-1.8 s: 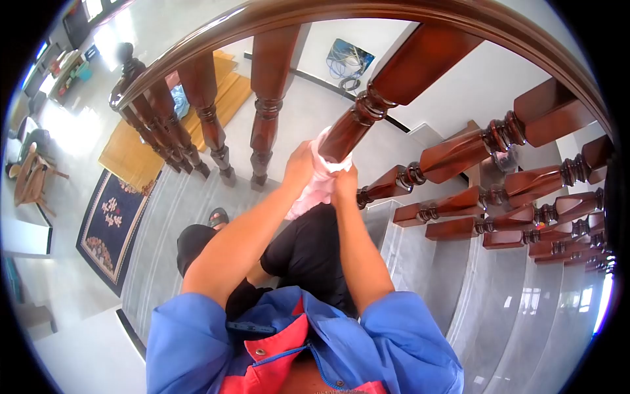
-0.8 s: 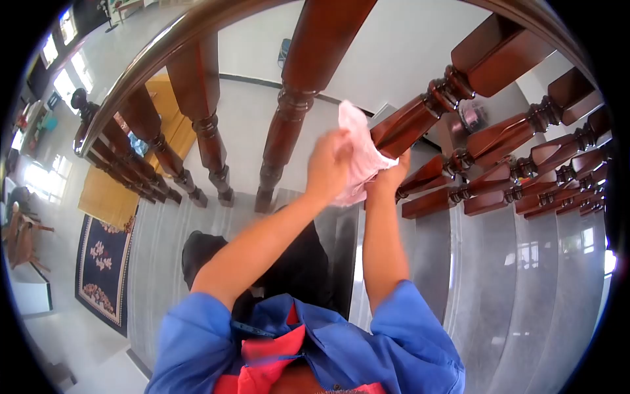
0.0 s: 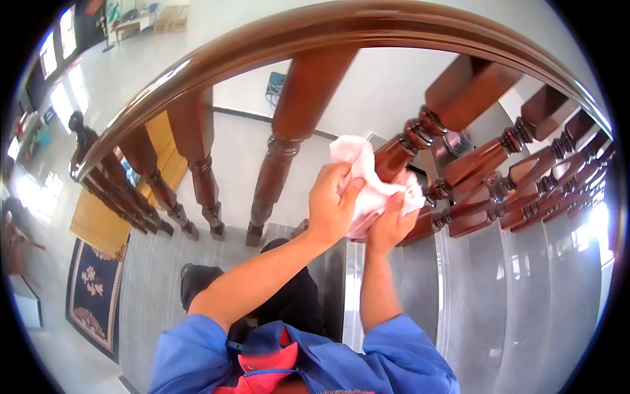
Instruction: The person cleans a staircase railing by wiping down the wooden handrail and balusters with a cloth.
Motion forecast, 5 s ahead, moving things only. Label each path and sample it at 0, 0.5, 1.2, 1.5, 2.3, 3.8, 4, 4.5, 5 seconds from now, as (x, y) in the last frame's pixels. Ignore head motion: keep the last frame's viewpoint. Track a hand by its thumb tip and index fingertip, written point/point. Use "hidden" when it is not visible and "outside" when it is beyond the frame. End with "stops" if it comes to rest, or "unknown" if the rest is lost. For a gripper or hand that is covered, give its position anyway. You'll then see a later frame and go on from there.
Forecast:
pink cleaning cloth: (370, 187) (413, 139) (317, 229) (314, 224) (303, 107) (263, 214) (289, 219) (522, 69) (382, 50)
left hand: (358, 177)/(351, 166) (406, 125)/(407, 125) (318, 228)/(324, 208) (313, 224)/(317, 215) (276, 95)/(266, 79) (243, 199)/(241, 187) (269, 207)/(263, 182) (517, 140)/(501, 48) (319, 55)/(302, 50)
right hand: (399, 189)/(408, 174) (426, 137)/(433, 125) (320, 226)/(321, 211) (318, 226)/(323, 216) (358, 73)/(340, 62) (300, 217)/(298, 206) (338, 206)/(332, 200) unknown

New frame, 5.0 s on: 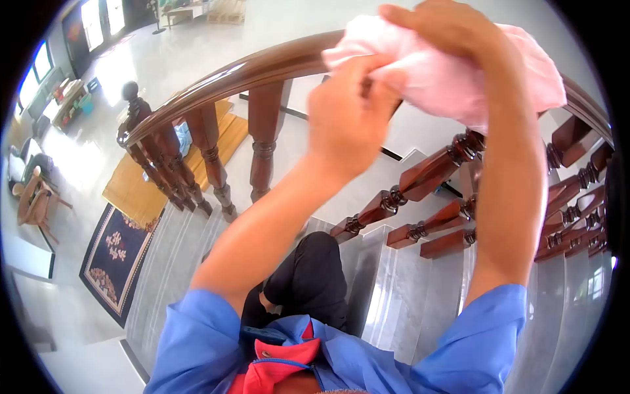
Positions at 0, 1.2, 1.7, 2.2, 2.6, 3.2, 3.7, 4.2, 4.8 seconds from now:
pink cleaning cloth: (445, 74) (261, 133) (392, 103) (335, 171) (323, 194) (446, 182) (456, 154) (385, 207) (456, 192)
left hand: (406, 71)/(387, 63) (242, 125)/(236, 114) (376, 75)/(367, 56) (319, 168)/(315, 150) (320, 170)/(316, 152) (431, 181)/(424, 144) (463, 161)/(453, 123) (396, 208)/(395, 186) (432, 194)/(414, 174)
right hand: (389, 8)/(430, 32) (270, 143)/(281, 119) (430, 88)/(430, 69) (351, 173)/(336, 152) (342, 186)/(346, 174) (476, 195)/(485, 187) (486, 151)/(471, 125) (411, 194)/(401, 183) (497, 198)/(506, 184)

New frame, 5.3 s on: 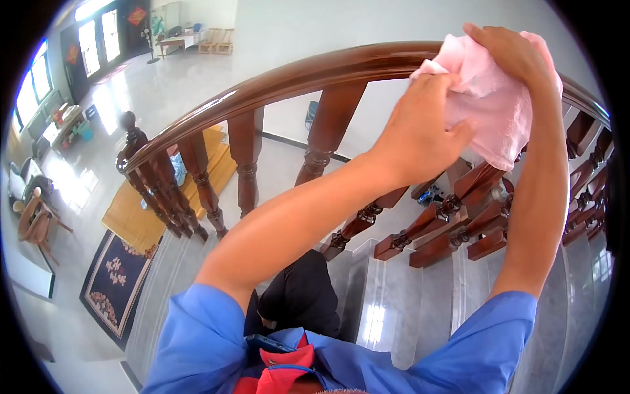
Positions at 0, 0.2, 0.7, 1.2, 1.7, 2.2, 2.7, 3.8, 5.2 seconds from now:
pink cleaning cloth: (490, 98) (444, 91) (264, 105) (200, 109) (233, 135) (328, 176) (325, 139) (303, 235) (344, 246)
left hand: (470, 127)/(452, 79) (395, 121)/(380, 87) (228, 133)/(224, 132) (188, 151)/(192, 150) (205, 154)/(200, 150) (280, 159)/(280, 149) (311, 129)/(311, 113) (286, 205)/(282, 205) (345, 234)/(347, 220)
right hand: (493, 38)/(473, 25) (400, 34)/(399, 29) (194, 99)/(225, 98) (152, 142)/(164, 124) (212, 120)/(214, 101) (372, 168)/(382, 159) (344, 124)/(355, 102) (307, 247)/(312, 231) (348, 234)/(350, 226)

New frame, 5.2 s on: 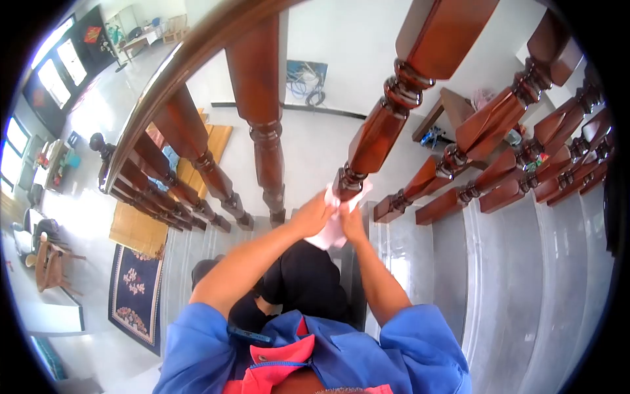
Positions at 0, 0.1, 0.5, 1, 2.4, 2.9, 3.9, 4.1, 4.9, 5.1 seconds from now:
pink cleaning cloth: (335, 217) (327, 219) (334, 216) (441, 139) (185, 109) (143, 141) (280, 118) (265, 82) (277, 182) (276, 190)
left hand: (333, 204)/(333, 187) (323, 209)/(321, 198) (317, 193)/(304, 189) (364, 196)/(340, 146) (158, 141)/(158, 146) (141, 159)/(142, 158) (228, 96)/(214, 67) (222, 42)/(244, 36) (258, 171)/(256, 150) (257, 170)/(249, 152)
right hand: (338, 202)/(341, 192) (331, 211)/(334, 205) (348, 221)/(353, 214) (509, 141)/(524, 118) (124, 106)/(150, 82) (113, 160)/(114, 151) (335, 86)/(355, 57) (296, 25)/(297, 2) (292, 173)/(296, 158) (287, 183)/(297, 157)

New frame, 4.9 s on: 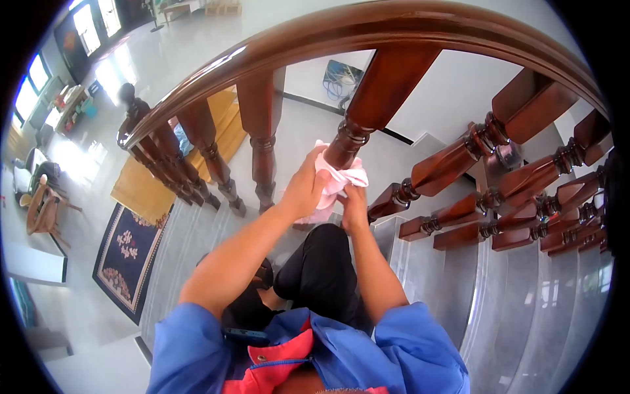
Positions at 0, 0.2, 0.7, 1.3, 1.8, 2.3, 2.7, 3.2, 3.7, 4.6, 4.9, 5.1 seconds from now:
pink cleaning cloth: (333, 182) (336, 191) (373, 214) (512, 154) (395, 199) (382, 216) (398, 220) (571, 150) (557, 116) (215, 85) (217, 88) (239, 96)
left hand: (325, 168)/(322, 146) (323, 167)/(317, 146) (336, 176)/(324, 171) (551, 95)/(544, 87) (398, 203)/(398, 179) (363, 205)/(356, 195) (352, 197)/(345, 188) (544, 189)/(516, 178) (502, 116)/(473, 154) (158, 135)/(169, 135) (156, 129)/(165, 127) (187, 122)/(193, 122)
right hand: (347, 176)/(350, 162) (350, 187)/(361, 164) (425, 212)/(422, 199) (571, 118)/(566, 83) (398, 201)/(398, 182) (400, 226)/(407, 215) (458, 224)/(468, 211) unknown

